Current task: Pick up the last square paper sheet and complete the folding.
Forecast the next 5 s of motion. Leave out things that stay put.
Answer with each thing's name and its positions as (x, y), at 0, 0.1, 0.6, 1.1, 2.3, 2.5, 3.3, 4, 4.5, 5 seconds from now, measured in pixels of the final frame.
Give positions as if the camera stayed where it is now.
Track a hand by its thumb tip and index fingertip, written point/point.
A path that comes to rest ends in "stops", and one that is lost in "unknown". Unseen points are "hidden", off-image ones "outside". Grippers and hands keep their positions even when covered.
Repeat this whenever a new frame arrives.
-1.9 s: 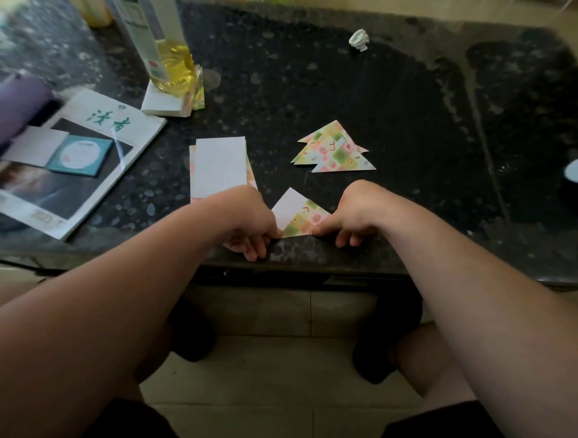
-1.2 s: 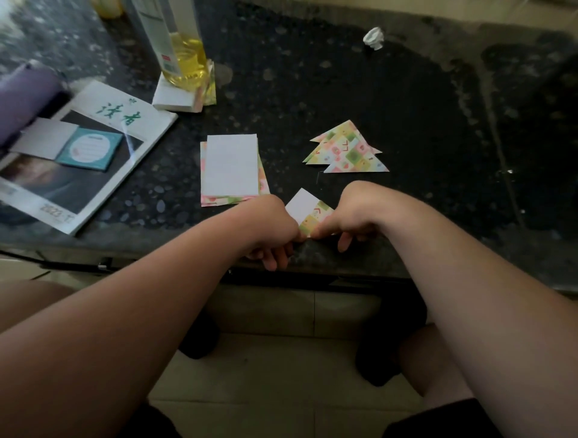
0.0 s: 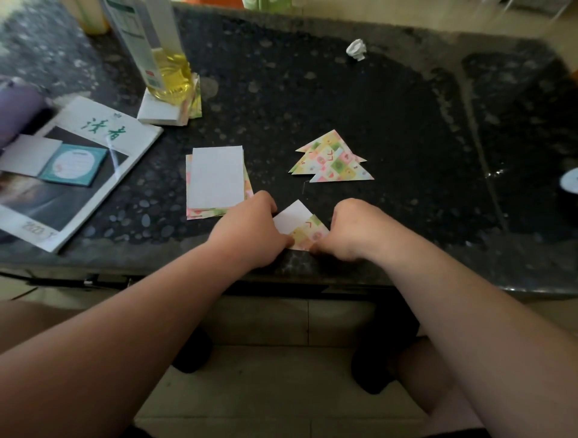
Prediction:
patterned origami paper sheet: (303, 228) (302, 227) (306, 212) (304, 213) (328, 231) stops
left hand: (294, 236)/(273, 207) (294, 236)/(273, 206) (298, 219)/(274, 195) (294, 235)/(274, 194) (313, 254)/(320, 246) (308, 254)/(313, 246) (313, 246)/(319, 238) (319, 247)/(319, 219) stops
right hand: (308, 242)/(333, 233) (311, 242)/(331, 230) (328, 211)/(330, 199) (323, 185)/(321, 188) (327, 250)/(337, 239) (331, 257)/(338, 244) (327, 267)/(333, 254) stops

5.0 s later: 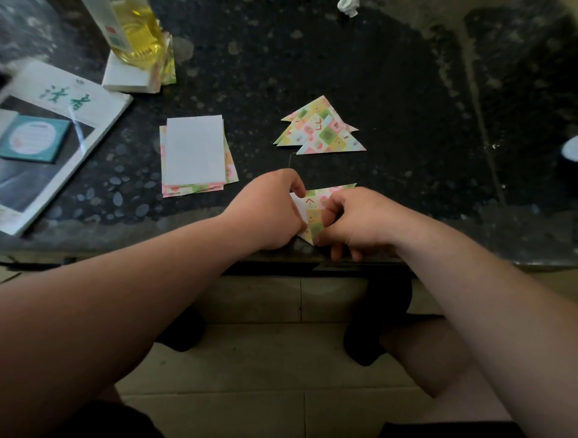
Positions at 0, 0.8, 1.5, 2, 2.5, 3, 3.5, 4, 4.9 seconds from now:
left hand: (305, 225)/(307, 193) (306, 223)/(306, 198) (306, 224)/(307, 199) (305, 222)/(308, 199) (304, 302)/(323, 239) (304, 291)/(312, 232) (307, 299)/(310, 224) (295, 283)/(318, 222) (305, 260)/(276, 191)
right hand: (315, 239)/(321, 226) (315, 240)/(318, 232) (313, 242)/(315, 240) (310, 243)/(317, 235) (313, 238)/(321, 235) (310, 239)/(322, 234) (315, 240)/(322, 235) (316, 232)/(334, 230) (321, 210)/(340, 199)

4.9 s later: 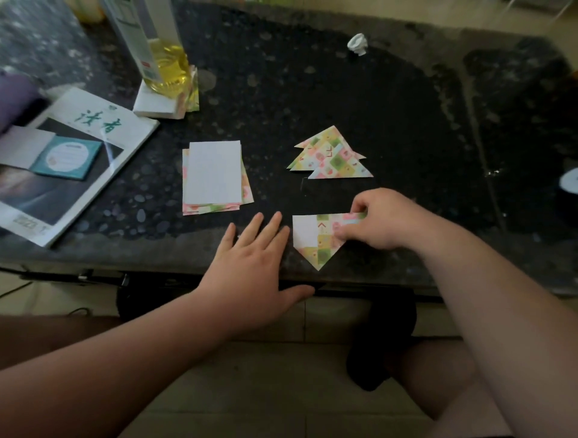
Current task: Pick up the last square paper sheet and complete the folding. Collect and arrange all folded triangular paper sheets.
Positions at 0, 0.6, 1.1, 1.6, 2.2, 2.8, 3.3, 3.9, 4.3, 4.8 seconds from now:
patterned origami paper sheet: (323, 236) (322, 205) (321, 246) (310, 217) (342, 257) (334, 229) (337, 223) (337, 234) (322, 239) (322, 238)
left hand: (316, 280)/(290, 214) (291, 202)/(294, 207) (293, 227)/(296, 228) (295, 220)/(295, 223) (309, 232)/(311, 235) (299, 221)/(297, 221) (291, 212)/(298, 205) (299, 219)/(295, 214) (292, 220)/(292, 216) (292, 222)/(300, 222)
right hand: (331, 232)/(350, 222) (332, 239)/(324, 235) (326, 231)/(327, 225) (317, 220)/(317, 223) (325, 224)/(325, 225) (327, 215)/(325, 212) (333, 208)/(321, 200) (342, 228)/(319, 225) (324, 213)/(342, 211) (321, 225)/(327, 207)

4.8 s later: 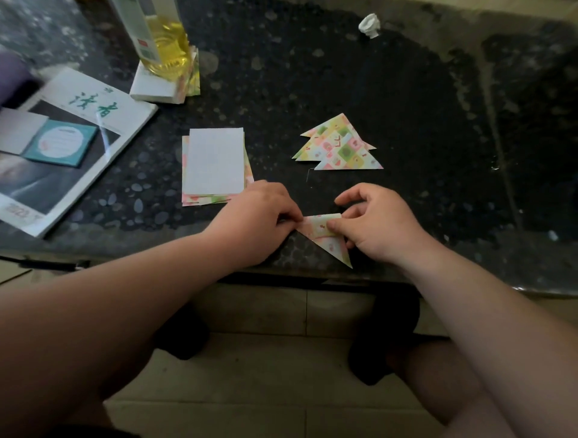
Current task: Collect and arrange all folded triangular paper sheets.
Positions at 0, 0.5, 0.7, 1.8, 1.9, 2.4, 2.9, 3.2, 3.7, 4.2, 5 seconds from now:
patterned origami paper sheet: (328, 233) (327, 232) (326, 231) (324, 233) (325, 233) (329, 233) (331, 233) (336, 235) (338, 239) (327, 232) (332, 164)
left hand: (297, 216)/(306, 216) (305, 288)/(294, 233) (307, 286)/(297, 223) (309, 289)/(300, 225) (312, 290)/(293, 231) (333, 300)/(317, 224) (329, 292)/(329, 228) (333, 290)/(344, 220) (338, 297)/(341, 217) (305, 213)/(310, 207) (300, 168)/(308, 164)
right hand: (327, 219)/(335, 200) (327, 218)/(332, 208) (328, 221)/(331, 211) (328, 227)/(329, 214) (328, 228)/(330, 213) (362, 211)/(355, 202) (355, 214)/(344, 207) (357, 216)/(346, 208) (358, 220)/(346, 213) (340, 221)/(338, 200) (319, 203)/(334, 149)

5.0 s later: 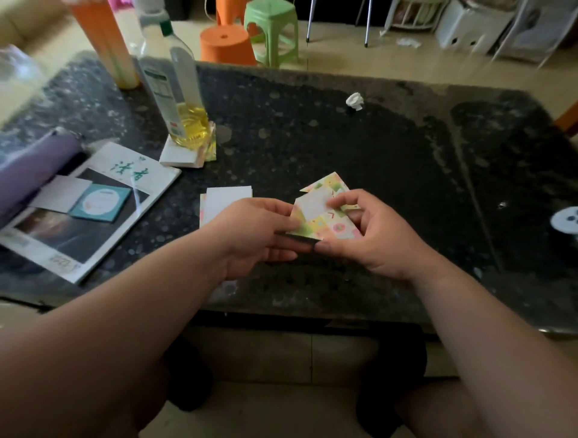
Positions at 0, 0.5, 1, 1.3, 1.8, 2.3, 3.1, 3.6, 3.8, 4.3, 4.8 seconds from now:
patterned origami paper sheet: (324, 219) (317, 216) (309, 193) (306, 192) (319, 206) (318, 208) (314, 233) (323, 241) (321, 242) (311, 240) (322, 242)
left hand: (298, 222)/(305, 218) (295, 228)/(294, 215) (281, 198)/(287, 195) (281, 200)/(284, 195) (291, 218)/(294, 204) (291, 216)/(298, 205) (296, 221)/(293, 208) (304, 223)/(307, 225) (303, 217)/(307, 222) (297, 215)/(304, 204) (303, 212)/(301, 214)
right hand: (314, 250)/(326, 206) (299, 257)/(318, 199) (307, 232)/(315, 166) (301, 222)/(304, 164) (319, 244)/(322, 193) (319, 238)/(321, 211) (311, 219)/(337, 198) (323, 208)/(319, 202) (319, 220)/(310, 211) (310, 217)/(303, 220) (326, 210)/(325, 200)

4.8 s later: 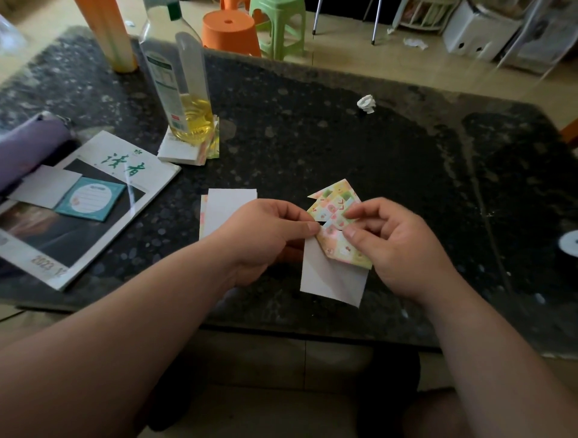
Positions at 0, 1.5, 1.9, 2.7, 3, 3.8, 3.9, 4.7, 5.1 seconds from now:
patterned origami paper sheet: (337, 261) (342, 278) (338, 251) (370, 245) (369, 238) (366, 223) (365, 222) stops
left hand: (317, 227)/(315, 229) (325, 245)/(328, 254) (309, 231)/(312, 238) (323, 246)/(337, 223) (315, 258)/(337, 224) (330, 237)/(329, 223) (331, 238)/(330, 221) (320, 225)/(316, 220) (323, 226)/(329, 224)
right hand: (343, 227)/(343, 217) (349, 248)/(352, 252) (408, 209)/(406, 220) (374, 218)/(372, 200) (377, 216)/(372, 214) (367, 212)/(365, 221) (368, 211)/(367, 221) (367, 210)/(378, 223) (373, 204)/(390, 215)

